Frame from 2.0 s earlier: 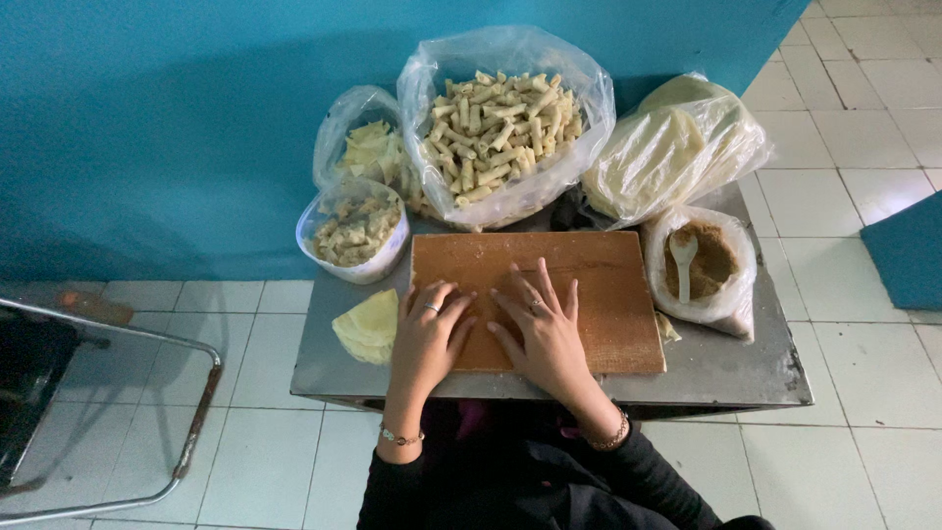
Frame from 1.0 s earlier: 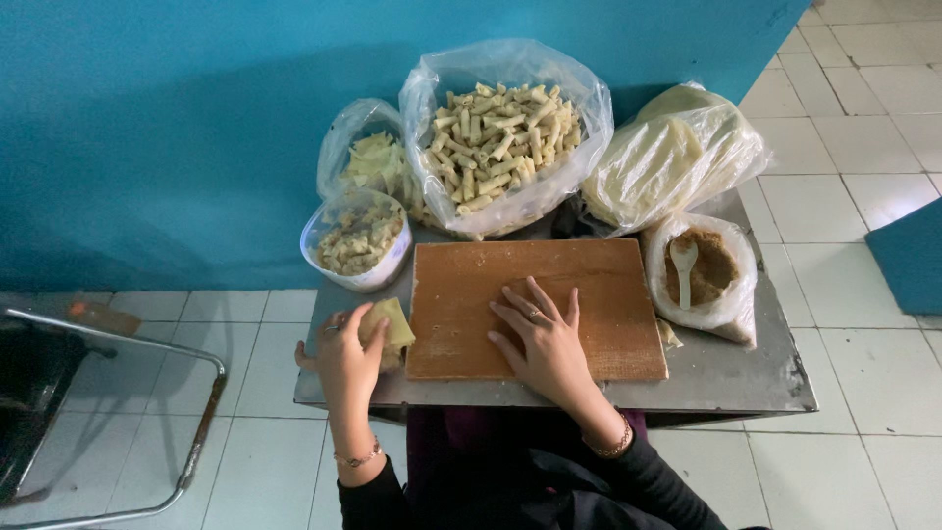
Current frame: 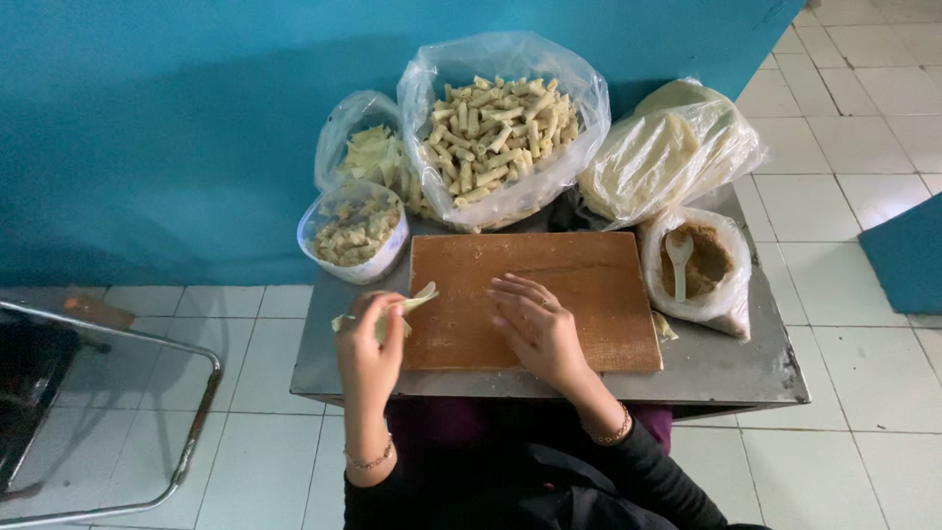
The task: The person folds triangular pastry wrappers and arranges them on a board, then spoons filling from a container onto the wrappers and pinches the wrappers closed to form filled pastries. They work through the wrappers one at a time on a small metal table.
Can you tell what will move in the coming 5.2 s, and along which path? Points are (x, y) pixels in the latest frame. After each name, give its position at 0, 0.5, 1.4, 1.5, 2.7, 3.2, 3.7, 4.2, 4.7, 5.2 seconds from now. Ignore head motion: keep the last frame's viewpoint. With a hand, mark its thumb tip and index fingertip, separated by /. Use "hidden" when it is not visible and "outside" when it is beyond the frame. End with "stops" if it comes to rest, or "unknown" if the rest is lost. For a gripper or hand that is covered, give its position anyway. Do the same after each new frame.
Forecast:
stack of yellow pastry wrappers: (373, 319) (373, 319) (373, 319) (373, 319) (373, 319) (373, 319) (377, 321) (377, 319) (374, 317) (479, 316)
triangular pastry wrapper: (412, 302) (517, 320) (510, 335) (522, 336) (606, 317) (610, 326) stops
left hand: (400, 306)/(402, 303) (509, 338)/(493, 288) (512, 345)/(503, 317) (503, 341)/(498, 317) (512, 350)/(514, 354) (443, 323)/(444, 312) (363, 325)/(349, 312) (368, 326)/(347, 311) (368, 321)/(353, 294) (476, 336)/(463, 303)
right hand: (493, 319)/(490, 290) (536, 314)/(545, 290) (526, 353)/(524, 342) (537, 339)/(529, 340) (565, 341)/(561, 326) (505, 329)/(516, 317) (505, 318)/(513, 310) (515, 323)/(520, 289) (511, 329)/(514, 300) (490, 355)/(497, 324)

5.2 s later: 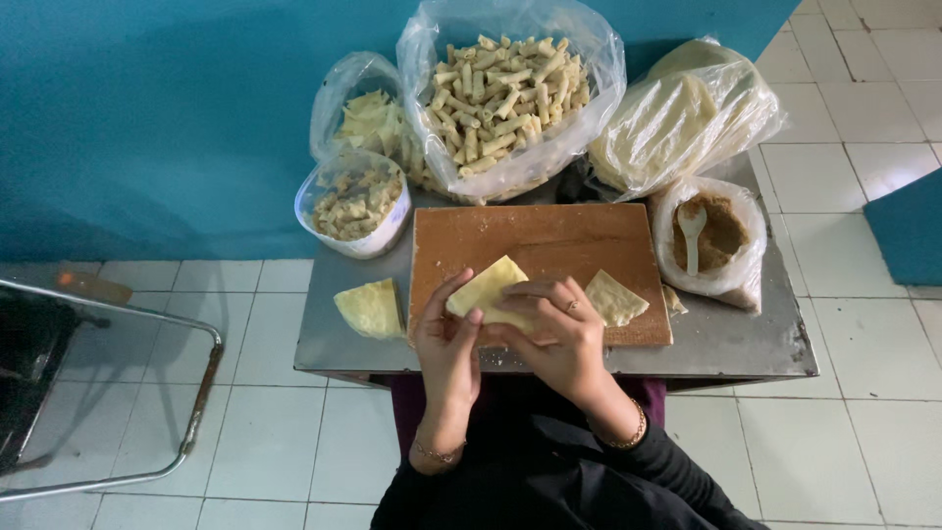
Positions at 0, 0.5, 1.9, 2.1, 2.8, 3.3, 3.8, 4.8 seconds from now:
stack of yellow pastry wrappers: (490, 291) (506, 293) (452, 347) (440, 350) (371, 337) (355, 326) (417, 278) (461, 306)
pale torn pastry wrapper: hidden hidden (491, 330) (476, 327) (445, 299) (372, 127) hidden hidden
left hand: (480, 310)/(466, 277) (507, 326)/(487, 279) (443, 341)/(461, 309) (425, 342)/(446, 312) (346, 334)/(352, 302) (341, 329)/(329, 294) (422, 293)/(393, 264) (456, 318)/(430, 272)
right hand: (496, 330)/(503, 299) (529, 317)/(528, 303) (504, 318)/(480, 313) (491, 331)/(486, 321) (440, 291)/(470, 284) (386, 134)/(406, 111) (444, 305)/(436, 270) (522, 272)/(518, 270)

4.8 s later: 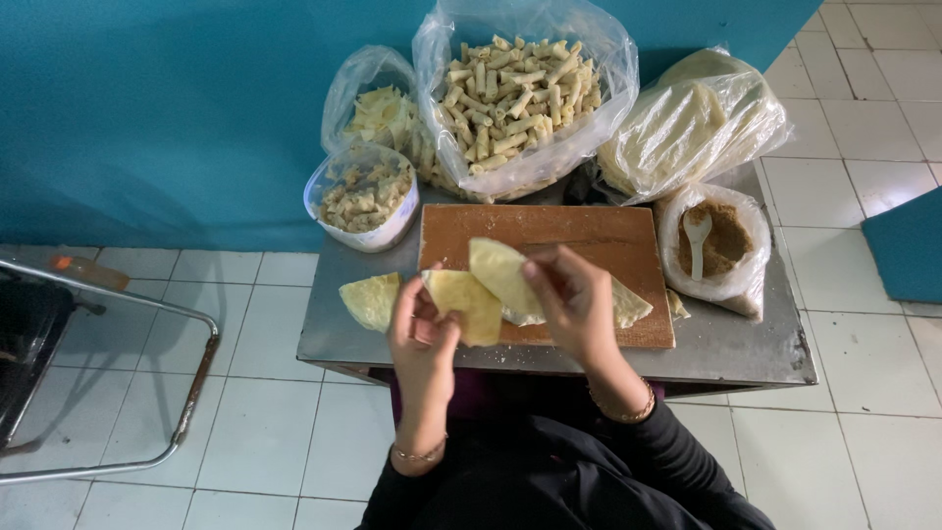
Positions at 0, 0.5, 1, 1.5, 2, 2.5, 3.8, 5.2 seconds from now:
stack of yellow pastry wrappers: (464, 303) (364, 294) stops
triangular pastry wrapper: (505, 274) (529, 253) (512, 252) (500, 310) (510, 319) (517, 338) (522, 327) (465, 281)
triangular pastry wrapper: hidden hidden hidden hidden hidden hidden (501, 329) (393, 309)
left hand: (458, 315)/(434, 268) (361, 300)/(334, 268) (457, 301)/(452, 286) (482, 324)/(488, 322) (521, 347)/(518, 327) (521, 342)/(516, 350) (489, 325)/(492, 340) (350, 308)/(361, 308)
right hand: (526, 272)/(522, 270) (561, 246)/(550, 248) (542, 278)/(540, 270) (522, 329)/(521, 314) (531, 337)/(526, 326) (524, 354)/(531, 336) (548, 318)/(543, 316) (429, 301)/(440, 293)

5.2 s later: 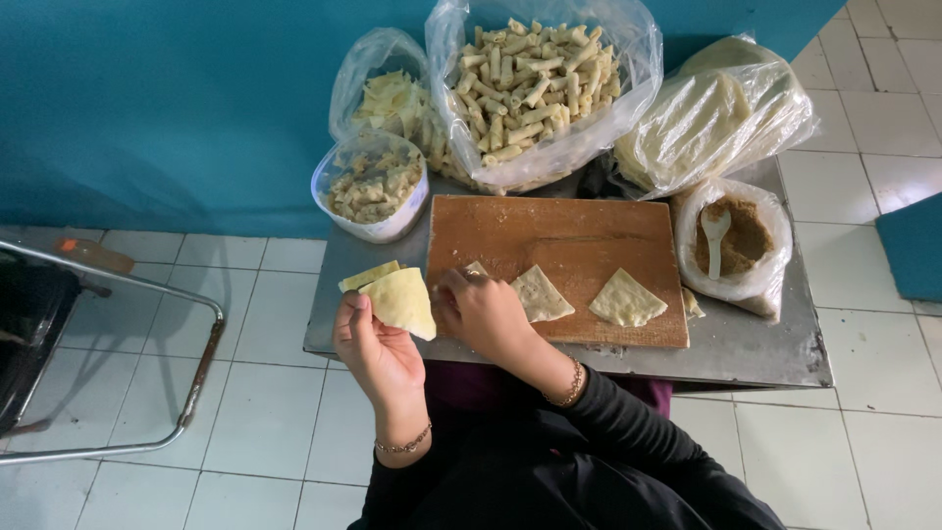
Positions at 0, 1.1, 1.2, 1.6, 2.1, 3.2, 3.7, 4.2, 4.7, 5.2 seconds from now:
triangular pastry wrapper: (400, 300) (489, 303) (509, 303) (523, 306) (526, 308) (531, 312) (527, 315) (530, 318) (534, 341) (546, 336)
left hand: (357, 299)/(368, 299) (478, 303)/(483, 319) (503, 310)/(510, 321) (525, 320)/(521, 320) (535, 325)/(523, 312) (537, 327)/(528, 318) (520, 323)/(518, 316) (530, 322)/(520, 315) (531, 329)/(526, 320) (536, 324)/(529, 324)
right hand: (436, 293)/(447, 284) (540, 337)/(542, 312) (523, 338)/(530, 310) (539, 320)/(528, 312) (546, 322)/(533, 309) (540, 326)/(541, 317) (536, 326)/(536, 320) (538, 318)/(539, 317) (542, 330)/(541, 324) (550, 320)/(546, 321)

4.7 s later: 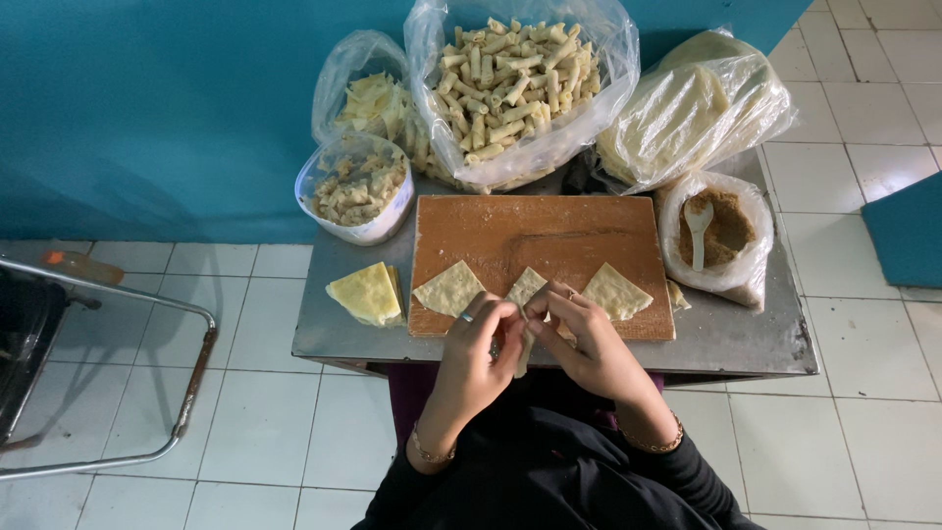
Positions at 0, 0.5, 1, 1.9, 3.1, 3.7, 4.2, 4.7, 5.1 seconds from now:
triangular pastry wrapper: (524, 339) (536, 333) (528, 340) (529, 328) (523, 311) (606, 218) (579, 235) stops
triangular pastry wrapper: hidden hidden hidden hidden (572, 306) (741, 299) (679, 293) (561, 289) (551, 302)
left hand: (521, 326)/(516, 317) (526, 321)/(519, 322) (526, 323)/(522, 317) (522, 311)/(518, 323) (512, 305)/(488, 290) (586, 206)/(591, 191) (567, 230)/(557, 220) (545, 294)/(561, 280) (535, 317)/(549, 289)
right hand: (532, 327)/(530, 321) (540, 317)/(536, 317) (538, 325)/(539, 318) (539, 322)/(536, 318) (609, 285)/(602, 293) (787, 302)/(765, 308) (720, 290)/(708, 292) (600, 296)/(591, 284) (557, 326)/(565, 294)

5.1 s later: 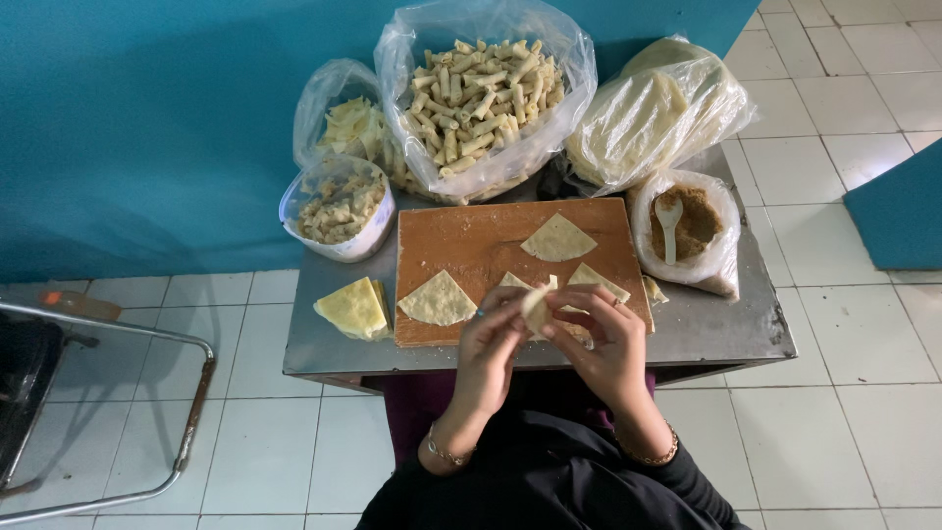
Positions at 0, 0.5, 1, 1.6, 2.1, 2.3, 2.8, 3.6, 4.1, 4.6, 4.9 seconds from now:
triangular pastry wrapper: (537, 306) (553, 318) (563, 334) (553, 356) (526, 326) (530, 331) (548, 314) (495, 309) (462, 244) (476, 249) (467, 257)
left hand: (523, 322)/(534, 294) (543, 343)/(553, 307) (541, 359)/(552, 331) (545, 384)/(547, 351) (507, 328)/(506, 301) (515, 327)/(501, 288) (548, 352)/(541, 325) (471, 299)/(482, 289) (381, 283)/(386, 279) (289, 219)/(274, 208) (301, 180)/(309, 175)
right hand: (545, 329)/(550, 297) (558, 336)/(559, 318) (560, 362)/(562, 361) (531, 403)/(538, 383) (556, 346)/(553, 318) (560, 336)/(558, 327) (562, 335)/(556, 314) (500, 309)/(491, 283) (490, 246)/(483, 234) (499, 254)/(491, 225) (459, 272)/(453, 244)

